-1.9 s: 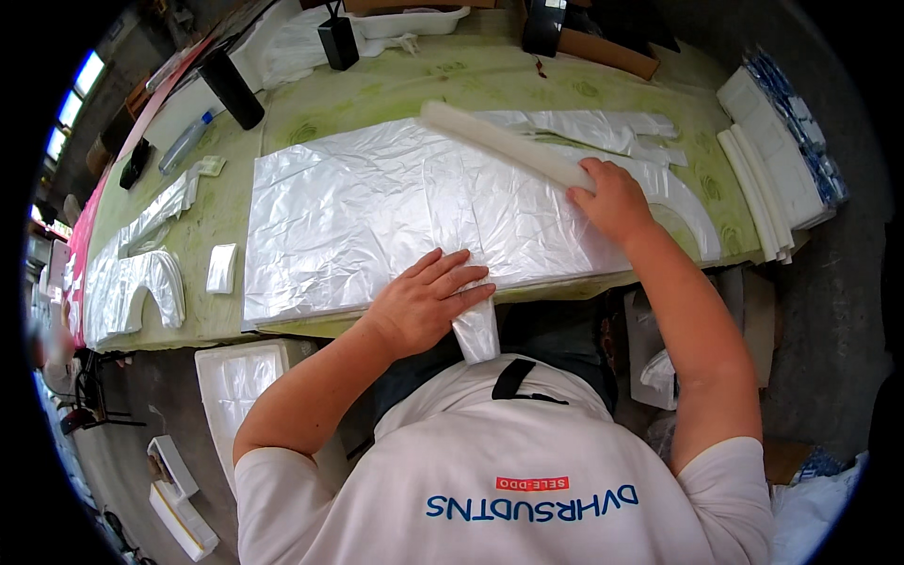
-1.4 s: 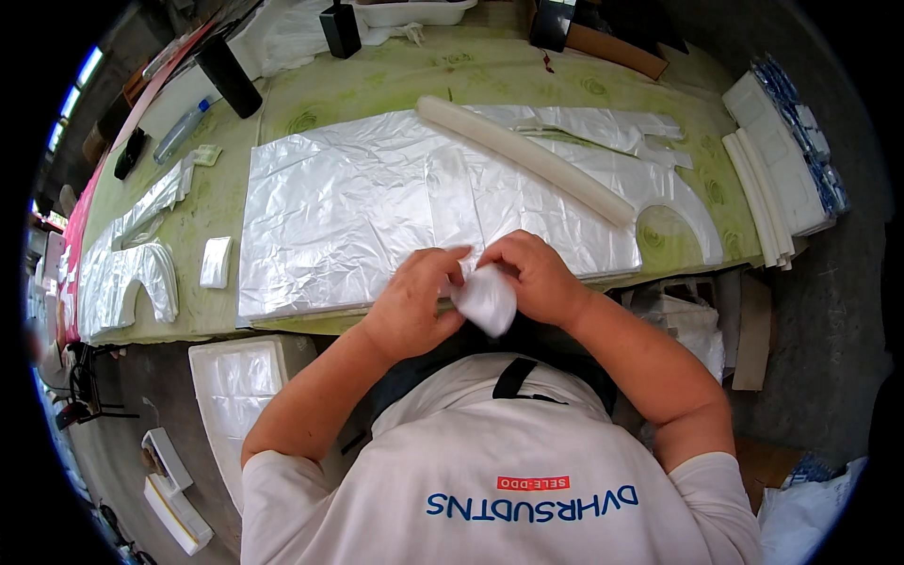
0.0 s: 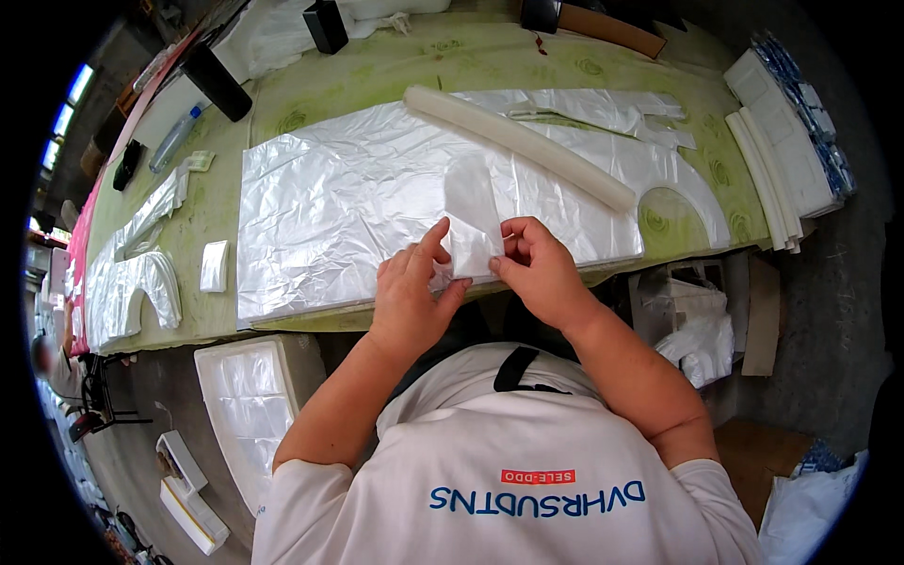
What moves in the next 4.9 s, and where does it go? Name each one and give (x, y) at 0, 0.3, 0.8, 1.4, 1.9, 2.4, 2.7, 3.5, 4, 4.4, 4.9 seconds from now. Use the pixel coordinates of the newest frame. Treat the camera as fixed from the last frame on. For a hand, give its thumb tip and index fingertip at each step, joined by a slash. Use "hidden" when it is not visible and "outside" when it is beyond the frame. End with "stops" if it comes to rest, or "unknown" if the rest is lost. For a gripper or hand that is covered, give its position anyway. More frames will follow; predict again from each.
folded white plastic apron: (473, 222) (476, 220) (474, 225) (491, 256) (496, 236) (487, 225) (485, 223) (487, 226) (497, 342) (493, 333) (205, 266)
left hand: (463, 290)/(443, 223) (470, 286)/(452, 219) (460, 274)/(462, 238) (460, 304)/(500, 252) (469, 259)/(464, 253) (468, 241)/(456, 239) (470, 244)/(456, 223) (498, 330)/(496, 310) (474, 309)/(487, 309) (479, 341)/(481, 332) (193, 263)/(199, 254)
right hand: (493, 264)/(498, 235) (493, 259)/(499, 233) (494, 259)/(499, 228) (516, 300)/(515, 270) (518, 262)/(525, 250) (507, 239)/(521, 238) (507, 233)/(519, 233) (511, 240)/(501, 200) (508, 303)/(506, 289) (518, 302)/(522, 294) (498, 309)/(500, 300)

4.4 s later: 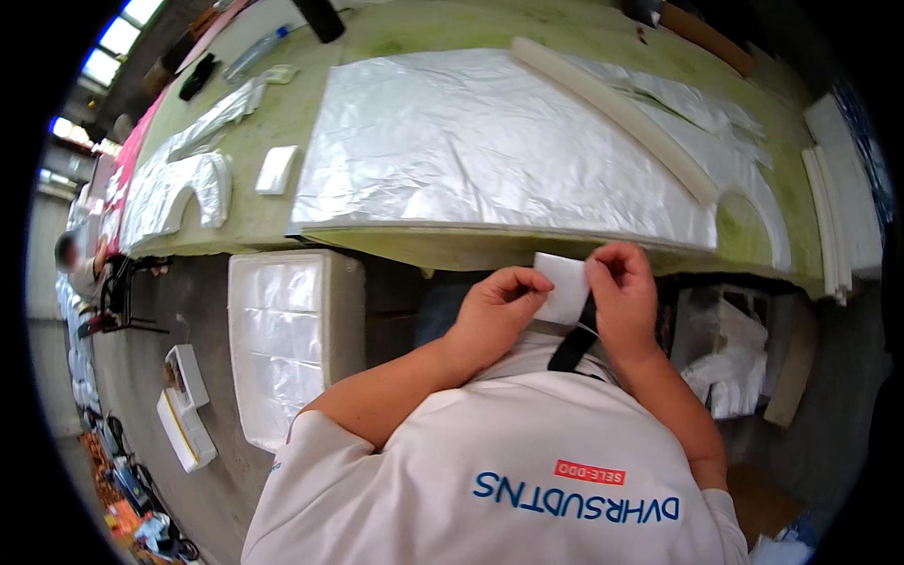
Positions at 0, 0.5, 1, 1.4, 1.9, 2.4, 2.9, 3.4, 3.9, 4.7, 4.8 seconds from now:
cream rolling tube: (626, 113) (626, 113) (626, 113) (627, 132) (608, 168) (608, 156) stops
folded white plastic apron: (561, 288) (270, 165) (275, 166) stops
thin white plastic apron sheet: (530, 145) (530, 145) (530, 145) (530, 145) (530, 145) (602, 150) (629, 152) (636, 189) (639, 196) (660, 181) (673, 182)
left hand: (542, 296)/(546, 287) (255, 166)/(263, 158) (297, 177)/(291, 153) (290, 161)/(277, 133) (620, 221)/(639, 178) (671, 228)/(664, 211) (675, 199)/(664, 199) (705, 156)/(684, 136) (734, 149)/(710, 120) (692, 198)/(676, 166) (718, 189)/(696, 153)
right hand: (590, 264)/(596, 257) (568, 267)/(571, 259) (652, 226)/(659, 212) (681, 225)/(687, 193) (603, 277)/(629, 236) (646, 291)/(645, 274) (694, 236)/(701, 218) (699, 182)/(725, 145) (704, 181)/(742, 156) (730, 189)/(764, 176) (724, 188)/(753, 165)

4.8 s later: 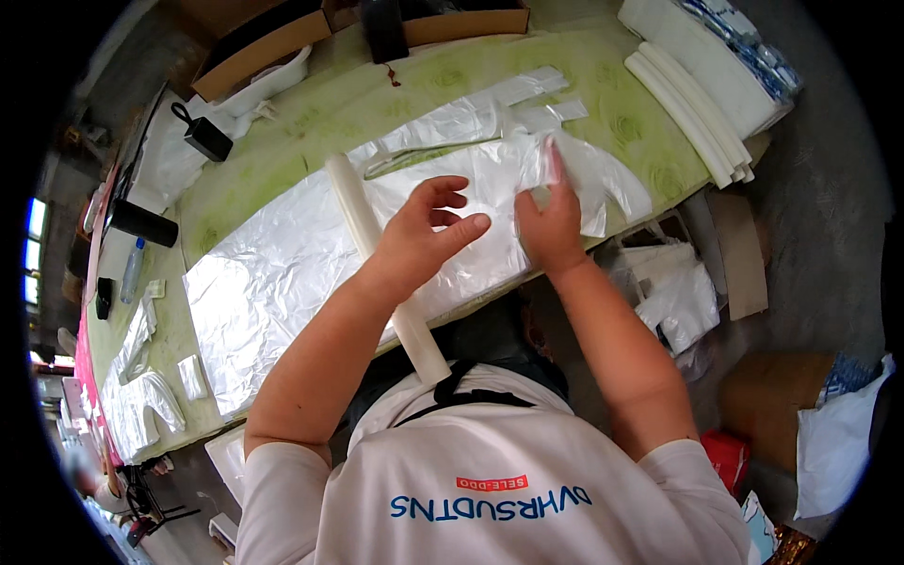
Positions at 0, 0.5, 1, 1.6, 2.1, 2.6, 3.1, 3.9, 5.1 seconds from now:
cream rolling tube: (377, 257) (377, 257) (377, 257) (377, 257) (362, 278) (322, 299) (323, 299) (326, 296) (270, 328)
thin white plastic apron sheet: (483, 205) (439, 207) (387, 262) (376, 255) (362, 262) (377, 249) (395, 246) (392, 232) (296, 274)
left hand: (488, 223)/(464, 187) (368, 193)/(368, 185) (250, 301)/(242, 288) (372, 294)/(356, 253) (366, 280)/(368, 247) (346, 307)/(332, 264) (344, 307)/(332, 268) (346, 305)/(335, 268) (294, 348)/(296, 329)
right hand: (522, 191)/(543, 143) (515, 205)/(531, 147) (546, 207)/(550, 176) (447, 321)/(429, 294) (397, 350)/(377, 326) (357, 261)/(342, 224) (553, 90)/(589, 77) (386, 167)/(390, 136) (315, 416)/(302, 407)

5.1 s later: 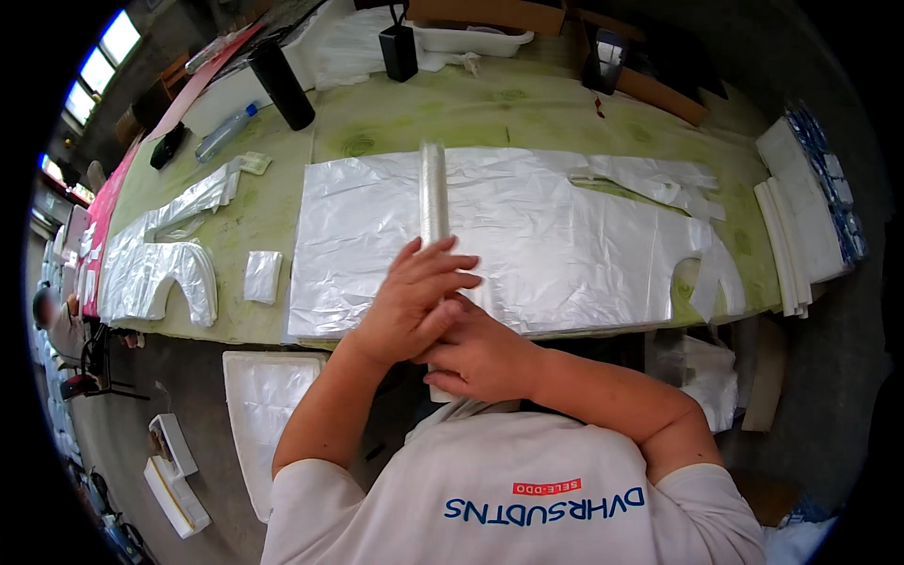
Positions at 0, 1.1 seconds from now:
cream rolling tube: (435, 268) (297, 271)
thin white plastic apron sheet: (432, 229) (301, 240)
left hand: (458, 302)/(465, 283) (310, 327)/(279, 282)
right hand: (434, 381)/(422, 366) (496, 385)/(488, 377)

